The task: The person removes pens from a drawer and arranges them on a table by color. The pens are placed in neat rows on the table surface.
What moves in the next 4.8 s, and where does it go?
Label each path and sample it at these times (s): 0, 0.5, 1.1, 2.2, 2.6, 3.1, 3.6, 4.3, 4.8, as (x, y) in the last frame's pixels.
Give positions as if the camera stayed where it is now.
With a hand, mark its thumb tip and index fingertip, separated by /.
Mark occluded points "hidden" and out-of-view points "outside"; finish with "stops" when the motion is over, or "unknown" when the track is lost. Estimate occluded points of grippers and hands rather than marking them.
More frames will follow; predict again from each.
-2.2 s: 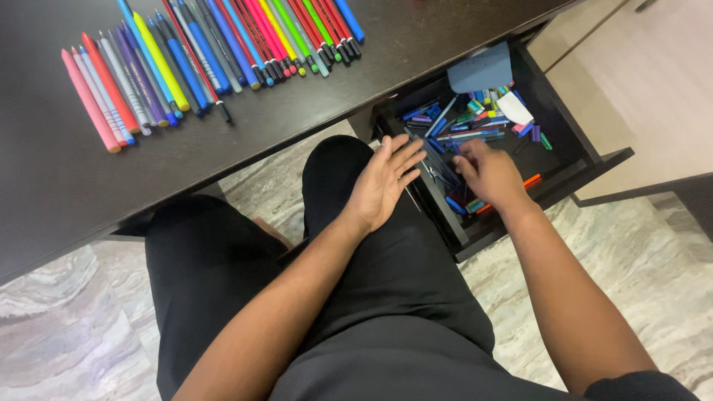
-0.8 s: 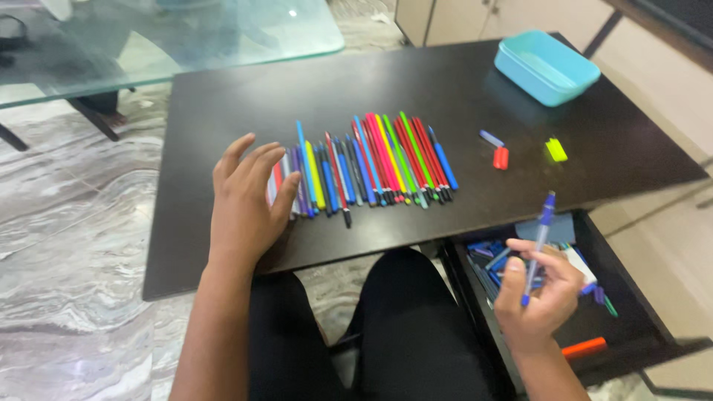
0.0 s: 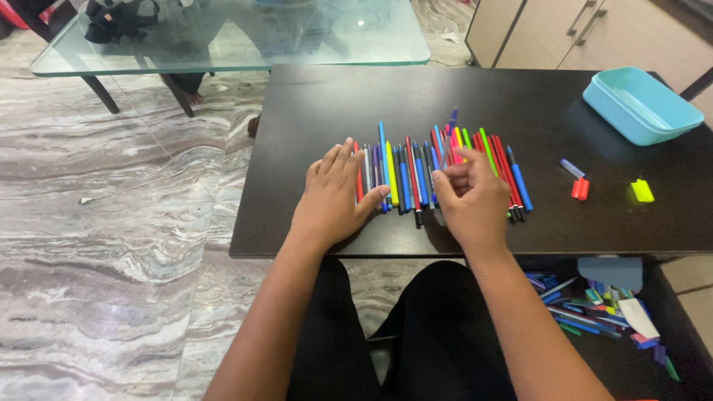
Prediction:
blue capped ballpoint pen: (448, 147) (434, 160) (435, 161) (443, 181) stops
red pencil with black end: (413, 182) (413, 182) (413, 182) (417, 172) (430, 164) (541, 155) (537, 168) (526, 168) (521, 171)
right hand: (436, 172)/(452, 152) (427, 180)/(433, 179) (426, 179)/(432, 180) (418, 214)/(430, 207) (431, 210)/(437, 214) (542, 184)/(542, 184) (547, 202)/(552, 192) (545, 206)/(545, 195) (542, 209)/(544, 197)

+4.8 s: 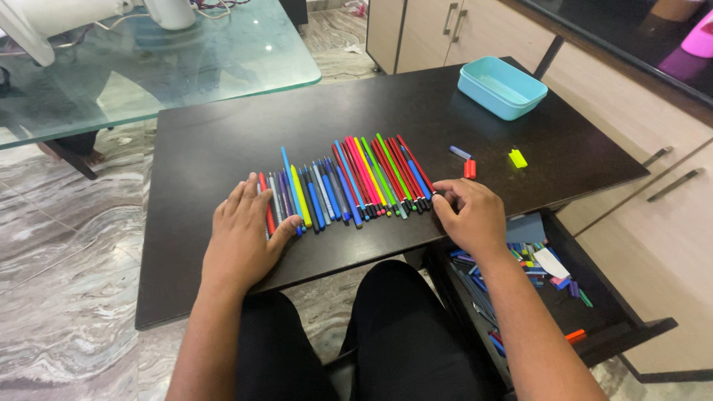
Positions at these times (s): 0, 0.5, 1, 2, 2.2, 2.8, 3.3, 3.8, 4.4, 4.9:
translucent blue pen: hidden hidden hidden hidden hidden hidden hidden hidden (496, 304) (491, 287)
left hand: (297, 220)/(266, 189) (297, 219)/(265, 188) (297, 218)/(265, 188) (296, 214)/(267, 180) (336, 232)/(320, 201) (524, 316)/(511, 285) (503, 305)/(494, 286) (504, 303)/(496, 288) (494, 298)/(484, 282) (471, 279)/(461, 260)
right hand: (437, 199)/(436, 188) (437, 200)/(441, 200) (439, 200)/(447, 206) (439, 222)/(456, 197) (441, 258)/(461, 223) (496, 313)/(502, 291) (494, 319)/(500, 308) (497, 320)/(501, 308) (503, 310)/(503, 306) (508, 294)/(510, 287)

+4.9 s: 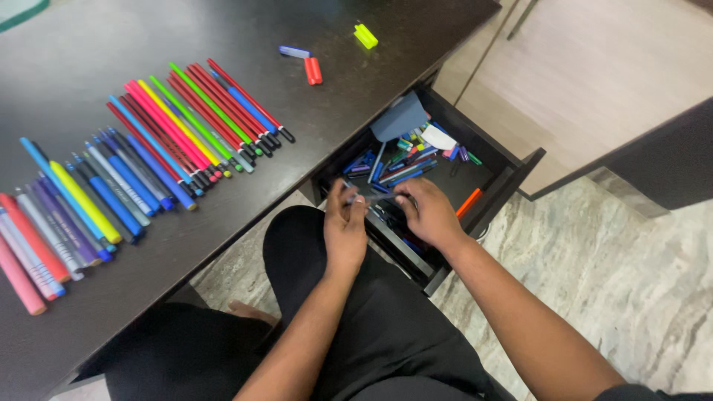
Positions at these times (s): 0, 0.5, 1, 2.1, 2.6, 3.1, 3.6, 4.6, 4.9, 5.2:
translucent blue pen: (381, 198) (386, 199) (396, 204) (332, 212) (28, 168) (19, 209) (26, 219) (28, 224) (19, 229) (34, 238)
left hand: (359, 199)/(345, 182) (372, 208)/(373, 199) (379, 214)/(381, 206) outside (19, 275)/outside (20, 272)/outside unknown
right hand: (397, 198)/(397, 190) (395, 197)/(393, 183) (385, 201)/(390, 185) (322, 251)/(298, 224) outside outside (4, 267)/(3, 259) outside outside outside

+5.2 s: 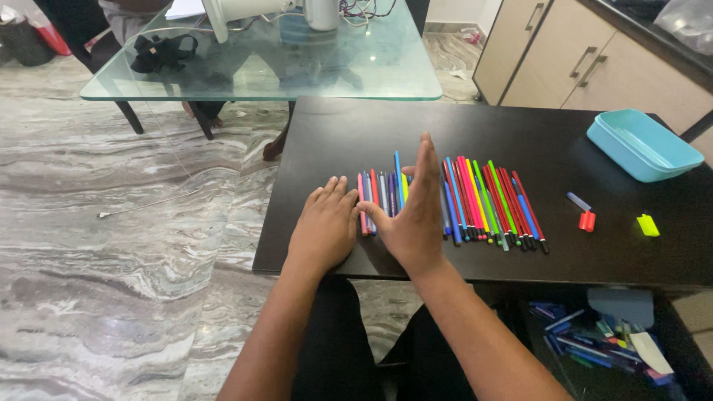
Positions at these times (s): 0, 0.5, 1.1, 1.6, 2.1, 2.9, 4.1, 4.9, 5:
left hand: (356, 207)/(354, 190) (356, 211)/(354, 190) (357, 211)/(355, 189) (357, 211)/(353, 188) (357, 209)/(354, 187) (353, 207)/(354, 181) (347, 208)/(339, 161) (554, 342)/(544, 307) (539, 329)/(532, 308)
right hand: (358, 207)/(428, 142) (364, 201)/(432, 144) (387, 191)/(428, 153) (559, 245)/(585, 228) (573, 254)/(580, 236) (566, 268)/(580, 246) (584, 346)/(595, 337) (557, 346)/(560, 344) (566, 346)/(568, 342)

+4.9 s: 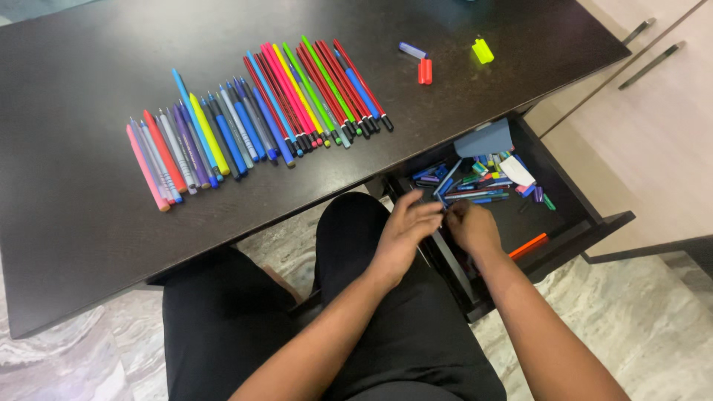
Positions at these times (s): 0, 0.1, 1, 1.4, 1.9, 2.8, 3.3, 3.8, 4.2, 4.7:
translucent blue pen: hidden hidden (486, 200) (511, 179) (479, 188) (230, 227) (132, 96) (127, 139) (127, 156) (128, 158)
left hand: (434, 224)/(421, 192) (421, 216)/(413, 195) (422, 232)/(423, 219) (245, 152)/(235, 95) (138, 134)/(82, 120) (152, 182)/(113, 146) (157, 176)/(126, 149) (158, 169)/(128, 144) (155, 164)/(129, 136) (163, 167)/(141, 138)
right hand: (449, 215)/(452, 211) (455, 212)/(456, 208) (478, 192)/(479, 187) (479, 193)/(501, 167) (466, 193)/(479, 172) (249, 254)/(221, 217) (150, 119)/(135, 111) (151, 152)/(163, 144) (154, 164)/(163, 157) (151, 170)/(160, 164)

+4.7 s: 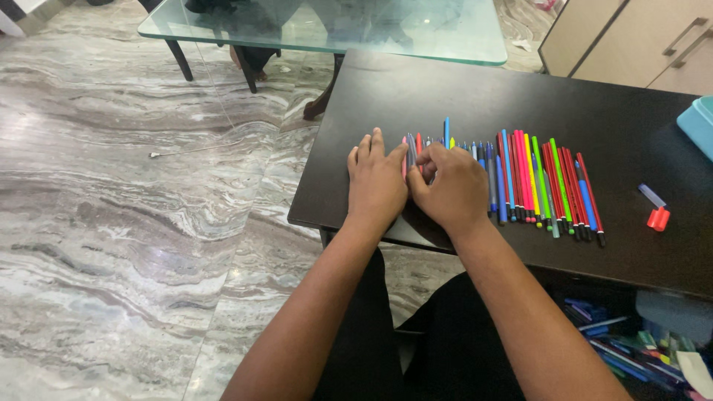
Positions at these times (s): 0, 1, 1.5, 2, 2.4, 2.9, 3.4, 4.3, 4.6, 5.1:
translucent blue pen: (413, 154) (414, 172) stops
left hand: (404, 168)/(404, 143) (401, 168)/(395, 145) (398, 169)/(391, 145) (393, 170)/(388, 144) (384, 163)/(380, 133) (384, 150)/(312, 122) (404, 145)/(360, 124) (404, 146)/(363, 127) (404, 146)/(359, 126) (383, 141)/(309, 121)
right hand: (413, 167)/(421, 166) (430, 157)/(434, 159) (430, 156)/(433, 152) (436, 156)/(437, 153) (482, 140)/(479, 125) (474, 161)/(463, 134) (494, 225)/(511, 205) (712, 251)/(712, 236) (659, 230)/(678, 229) (666, 254)/(712, 246)

